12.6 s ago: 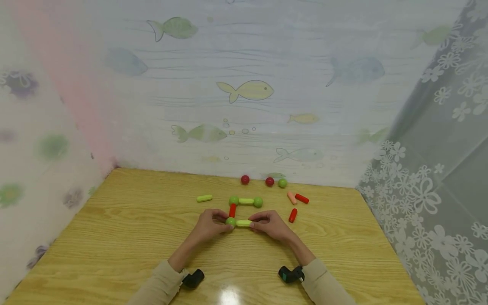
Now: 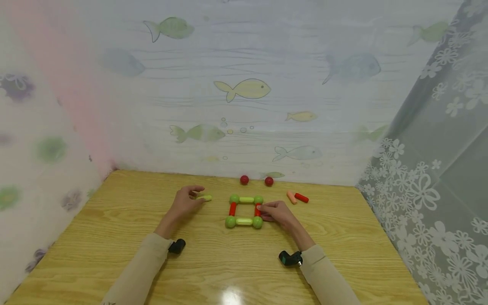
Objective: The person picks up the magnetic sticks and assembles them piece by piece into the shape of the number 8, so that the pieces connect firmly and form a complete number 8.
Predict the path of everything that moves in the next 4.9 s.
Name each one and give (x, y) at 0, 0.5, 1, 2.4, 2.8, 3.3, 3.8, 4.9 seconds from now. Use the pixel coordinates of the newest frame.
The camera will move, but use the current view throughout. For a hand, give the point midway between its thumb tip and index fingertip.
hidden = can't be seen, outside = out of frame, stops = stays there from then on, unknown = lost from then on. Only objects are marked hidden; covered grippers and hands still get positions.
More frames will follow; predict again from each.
magnetic stick and ball assembly: (233, 209) (233, 209) (232, 198) (239, 189) (239, 189) (235, 191) stops
red magnetic stick: (258, 210) (258, 210) (255, 200) (262, 192) stops
yellow-green magnetic stick: (204, 198) (202, 201) (208, 205) (232, 208) (232, 208) (229, 212) stops
left hand: (203, 194) (201, 201) (207, 203) (230, 207) (231, 206) (228, 209) stops
right hand: (257, 208) (257, 208) (254, 198) (262, 191) (261, 190) (258, 194) (261, 194) (273, 175)

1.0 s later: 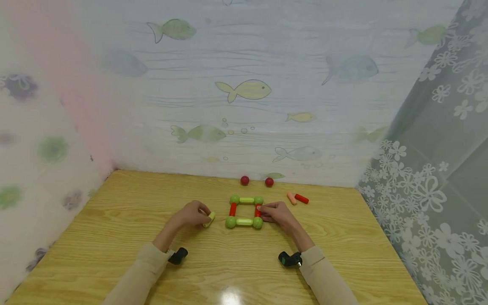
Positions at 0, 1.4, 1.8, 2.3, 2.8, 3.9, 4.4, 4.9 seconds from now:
magnetic stick and ball assembly: (233, 209) (240, 200) stops
red magnetic stick: (258, 211) (266, 201) (266, 201) (262, 203) stops
yellow-green magnetic stick: (210, 219) (236, 222) (235, 222) (233, 227) stops
left hand: (208, 218) (233, 220) (234, 219) (232, 223) stops
right hand: (257, 208) (264, 200) (264, 200) (261, 203) (264, 204) (274, 182) stops

